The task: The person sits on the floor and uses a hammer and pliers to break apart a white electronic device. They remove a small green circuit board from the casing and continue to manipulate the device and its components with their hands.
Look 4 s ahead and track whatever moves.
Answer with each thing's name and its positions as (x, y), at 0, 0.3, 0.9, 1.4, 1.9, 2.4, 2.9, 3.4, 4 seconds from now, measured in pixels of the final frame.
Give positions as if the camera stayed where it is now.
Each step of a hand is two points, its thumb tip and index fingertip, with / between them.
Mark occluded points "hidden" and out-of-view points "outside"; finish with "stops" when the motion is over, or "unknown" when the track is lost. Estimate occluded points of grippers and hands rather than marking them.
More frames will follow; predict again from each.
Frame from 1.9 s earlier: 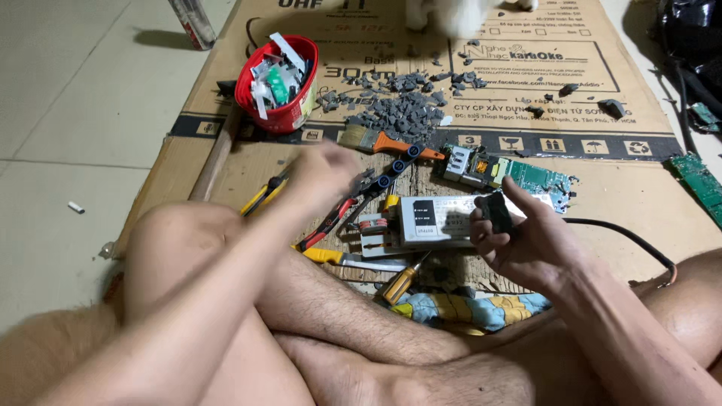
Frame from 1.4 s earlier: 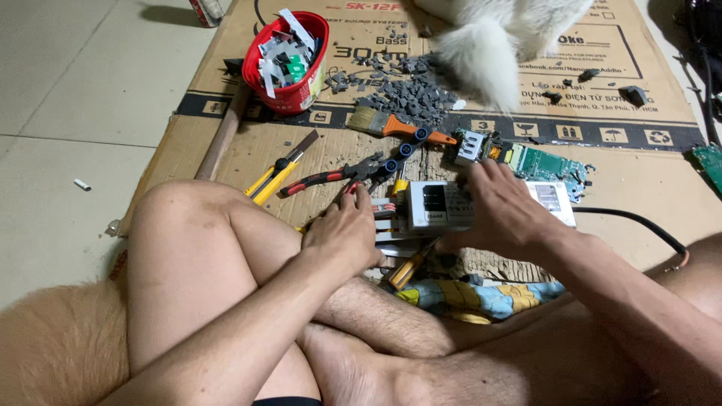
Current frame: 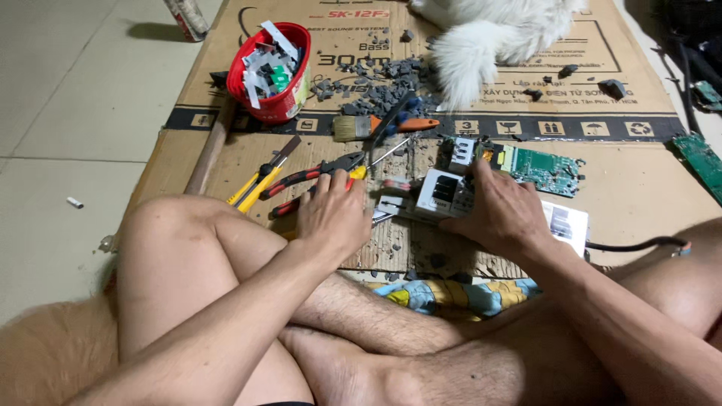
white power supply casing with black cable: (499, 212) (503, 209) (479, 216) stops
amber-handled screwdriver: hidden hidden hidden (349, 225) (350, 223) (350, 223) (349, 226) (367, 204) (416, 227)
yellow-handled knife: hidden (368, 224) hidden hidden hidden hidden hidden hidden (324, 223)
left hand: (367, 219)/(358, 196) (363, 215)/(354, 190) (342, 218)/(340, 211) (351, 224)/(342, 216) (350, 222)/(342, 216) (349, 224)/(342, 216) (343, 232)/(338, 215) (373, 200)/(359, 203) (417, 231)/(428, 220)
right hand: (445, 232)/(472, 183) (451, 226)/(471, 182) (458, 205)/(459, 195) (465, 215)/(477, 198) (452, 212)/(467, 201) (455, 220)/(467, 205) (458, 212)/(463, 196) stops

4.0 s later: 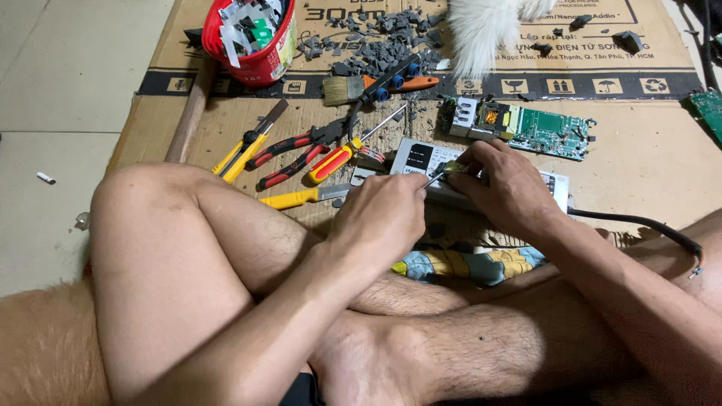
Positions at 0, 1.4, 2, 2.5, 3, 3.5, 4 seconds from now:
small green circuit board with yellow transformer: (455, 169) (452, 170) (456, 164) (449, 178) (448, 164) (453, 168) (469, 165)
amber-handled screwdriver: (413, 194) (414, 191) (430, 189) (402, 206) (399, 188) (415, 210) (415, 199)
left hand: (414, 198)/(426, 186) (417, 194)/(432, 183) (436, 187)/(441, 184) (398, 215)/(413, 197) (403, 192)/(403, 182) (420, 211)/(419, 206) (412, 199)/(414, 189)
right hand: (453, 178)/(461, 163) (451, 178)/(461, 166) (459, 172)/(465, 161) (456, 189)/(461, 170) (451, 161)/(457, 157) (482, 175)/(443, 150) (476, 186)/(484, 151)

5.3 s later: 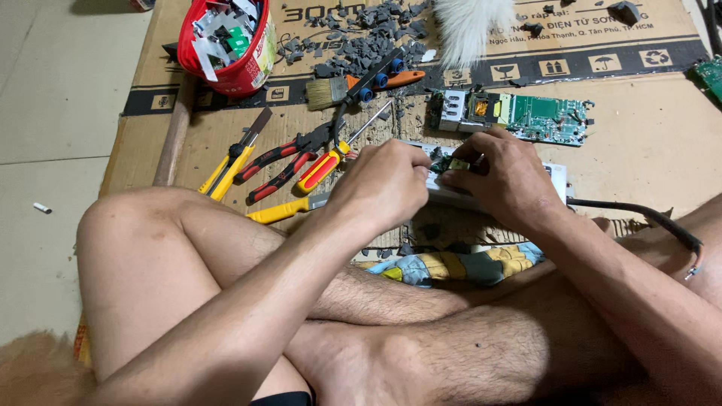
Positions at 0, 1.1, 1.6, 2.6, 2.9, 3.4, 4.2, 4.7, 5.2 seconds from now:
small green circuit board with yellow transformer: (449, 164) (452, 166) (437, 165) (430, 160) (435, 163) (438, 162) (431, 169) (431, 167) (451, 160)
amber-handled screwdriver: hidden (423, 197) hidden hidden hidden hidden hidden hidden (386, 179)
left hand: (418, 172)/(436, 176) (423, 161)/(431, 158) (406, 174)/(417, 170) (398, 177)/(412, 170) (407, 175)/(417, 168) (414, 188)/(417, 197) (399, 189)/(411, 181) (408, 174)/(409, 170) (390, 188)/(405, 185)
right hand: (448, 176)/(459, 155) (456, 175)/(452, 165) (444, 179)/(446, 159) (441, 175)/(437, 157) (445, 177)/(438, 157) (441, 180)/(433, 160) (436, 185)/(434, 161) (438, 183)/(433, 157) (461, 167)/(453, 132)

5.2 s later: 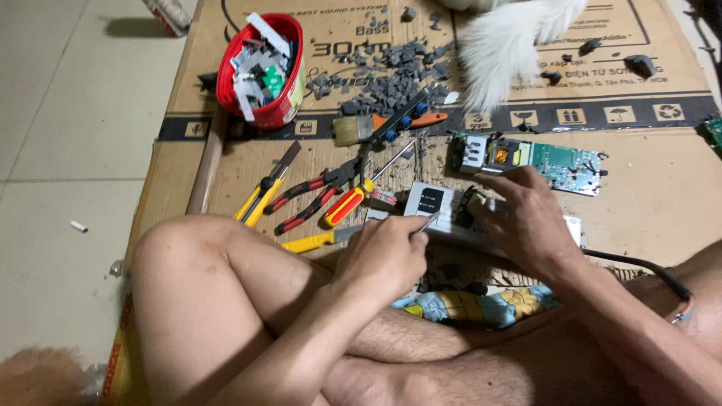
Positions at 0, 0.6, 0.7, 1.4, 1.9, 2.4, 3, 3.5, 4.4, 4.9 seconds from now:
small green circuit board with yellow transformer: (473, 205) (470, 206) (470, 205) (471, 214) (468, 206) (469, 210) (463, 212) (459, 211) (464, 211) (466, 214)
amber-handled screwdriver: (416, 231) (437, 246) (439, 244) (440, 240) (442, 240) (434, 225) (434, 236) hidden hidden hidden
left hand: (422, 243)/(432, 236) (440, 252)/(450, 238) (442, 252)/(453, 238) (446, 250)/(452, 241) (444, 248)/(452, 234) (434, 229)/(440, 217) (435, 240)/(442, 229) (425, 248)/(440, 233) (438, 246)/(454, 231) (447, 238)/(452, 230)
right hand: (482, 214)/(475, 179) (477, 208)/(469, 181) (475, 209)/(468, 181) (477, 207)/(468, 181) (480, 206)/(469, 183) (483, 222)/(474, 185) (475, 228)/(476, 205) (475, 222)/(469, 204) (477, 222)/(482, 203) (473, 229)/(478, 211)

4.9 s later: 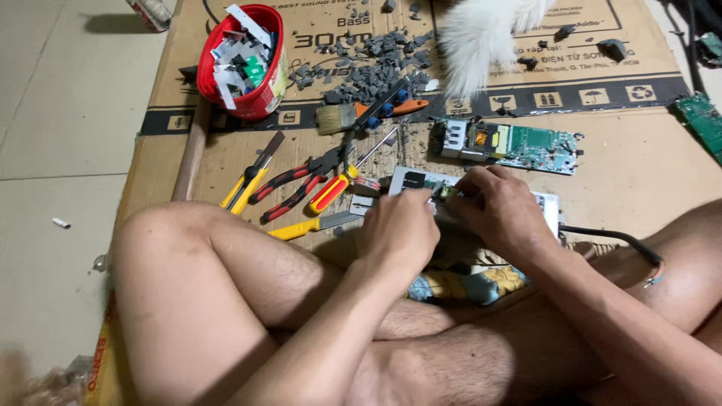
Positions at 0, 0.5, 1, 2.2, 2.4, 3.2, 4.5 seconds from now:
amber-handled screwdriver: hidden (392, 224) (412, 216) (421, 211) (411, 213) hidden (403, 214)
left hand: (426, 212)/(432, 206) (393, 226)/(397, 215) (407, 218)/(417, 211) (417, 209)/(423, 208) (406, 213)/(417, 208) (423, 197)/(421, 205) (399, 220)/(407, 211)
right hand: (454, 207)/(458, 190) (459, 216)/(437, 185) (446, 210)/(454, 190) (447, 203)/(457, 188) (445, 205)/(454, 190) (445, 202)/(454, 188) (438, 212)/(438, 185)

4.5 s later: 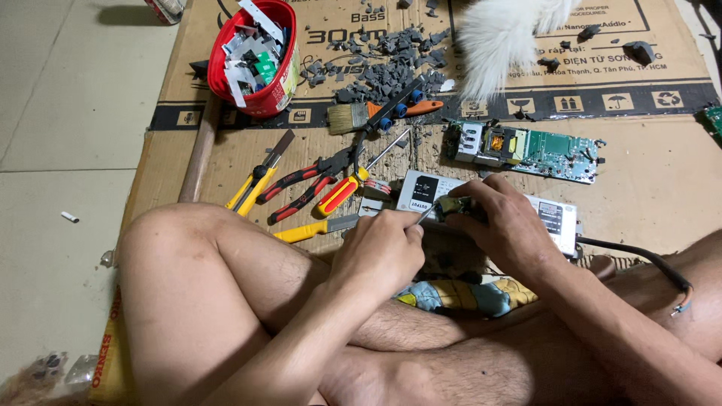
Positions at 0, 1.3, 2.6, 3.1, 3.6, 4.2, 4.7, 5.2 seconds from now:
small green circuit board with yellow transformer: (452, 206) (464, 198) (465, 204) (469, 193) (462, 182) (452, 203) (455, 205) (458, 215)
amber-handled screwdriver: (415, 224) hidden (358, 230) (358, 230) (357, 213) (381, 205) hidden hidden
left hand: (411, 232)/(420, 221) (446, 217)/(447, 219) (448, 221)/(451, 199) (472, 216)/(466, 223) (375, 232)/(360, 212) (390, 212)/(391, 215) (451, 182)/(445, 203) (481, 184)/(464, 194)
right hand: (451, 221)/(451, 193) (456, 216)/(456, 195) (474, 207)/(468, 192) (474, 192)/(475, 186) (472, 198)/(473, 184) (470, 200)/(467, 185) (473, 200)/(466, 188) (465, 209)/(468, 196)

